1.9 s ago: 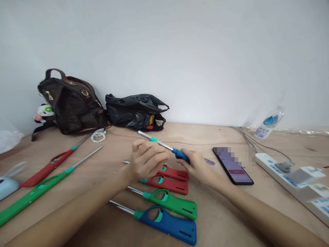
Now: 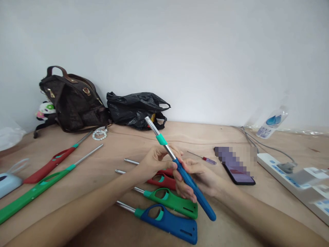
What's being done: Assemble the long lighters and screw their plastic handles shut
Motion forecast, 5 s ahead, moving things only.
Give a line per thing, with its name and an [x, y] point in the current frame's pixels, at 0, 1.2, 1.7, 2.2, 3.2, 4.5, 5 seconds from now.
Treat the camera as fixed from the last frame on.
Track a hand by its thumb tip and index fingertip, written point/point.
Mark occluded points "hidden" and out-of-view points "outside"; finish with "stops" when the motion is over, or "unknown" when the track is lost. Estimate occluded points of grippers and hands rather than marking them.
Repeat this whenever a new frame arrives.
blue long lighter: [181, 170] [178, 156] [178, 160] [165, 146] [163, 160] stops
left hand: [180, 166]/[180, 164] [172, 153]/[170, 154] [172, 159]/[173, 161] [156, 145]/[158, 145] [180, 164]/[182, 166] stops
right hand: [181, 163]/[176, 176] [180, 158]/[183, 160] [184, 160]/[181, 165] [189, 155]/[189, 153] [201, 178]/[202, 181] [186, 160]/[186, 162] [186, 161]/[186, 164]

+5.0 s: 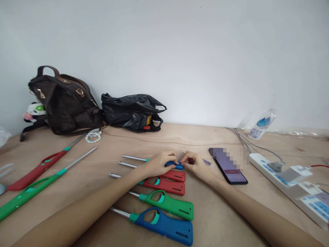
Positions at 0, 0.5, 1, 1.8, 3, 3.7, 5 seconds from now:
small screwdriver: [205, 161] [205, 161] [198, 158] [196, 146] [192, 150] [187, 147] [186, 150]
right hand: [182, 163]/[182, 166] [183, 163]/[182, 164] [191, 157]/[196, 157] [198, 139]/[199, 139] [191, 147]/[192, 144] [186, 142]/[183, 143] [182, 148]/[181, 147]

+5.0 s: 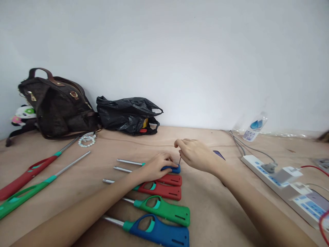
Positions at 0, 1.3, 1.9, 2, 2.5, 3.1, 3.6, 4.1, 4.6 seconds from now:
right hand: [179, 152]/[177, 151] [181, 152]/[185, 151] [179, 154]/[185, 151] [178, 155]/[185, 150] [182, 155]/[183, 152] [179, 152]/[183, 151] [183, 153]/[180, 152] [179, 155]/[184, 152] [178, 152]/[185, 149]

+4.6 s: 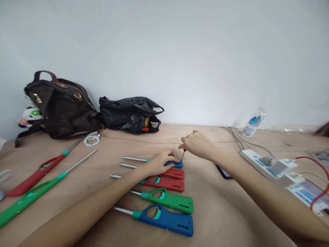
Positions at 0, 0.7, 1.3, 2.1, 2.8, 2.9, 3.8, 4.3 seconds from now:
right hand: [180, 147]/[186, 145] [180, 149]/[183, 146] [182, 151]/[180, 148] [183, 150]/[181, 150] [181, 151]/[182, 152] [180, 150]/[182, 150] [185, 147]/[183, 150] [179, 145]/[180, 146]

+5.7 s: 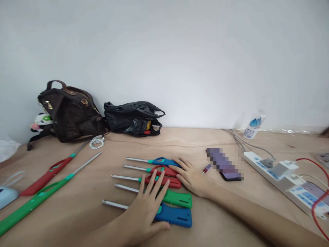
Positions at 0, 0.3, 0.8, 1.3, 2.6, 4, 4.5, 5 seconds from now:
blue long lighter: [160, 162] [163, 151] stops
small screwdriver: [205, 170] [205, 170] [205, 163] [202, 162] [192, 167] [193, 169] stops
red long lighter: [157, 171] [162, 158] stops
red long lighter: [153, 180] [155, 174] [159, 164] stops
green long lighter: [157, 195] [158, 186] [161, 173] stops
blue long lighter: [150, 211] [153, 200] [157, 184] stops
right hand: [177, 176]/[169, 167] [180, 160]/[174, 153] [209, 162]/[206, 164] [200, 159]/[200, 160] [186, 162]/[187, 166] [186, 164]/[190, 166] [183, 165]/[188, 169] [185, 165]/[188, 169]

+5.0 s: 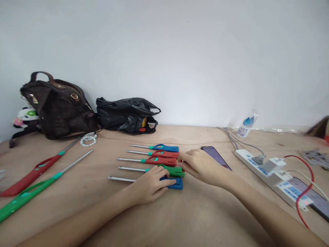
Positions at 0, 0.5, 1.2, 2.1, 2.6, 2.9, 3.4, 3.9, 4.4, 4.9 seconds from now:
right hand: [179, 163]/[182, 167] [183, 164]/[183, 168] [183, 164]/[182, 167] [182, 161]/[184, 163] [183, 163]/[184, 167] [181, 161]/[185, 165] [185, 163]/[185, 165] [182, 160]/[185, 162] [185, 168]/[180, 167] [183, 161]/[187, 167]

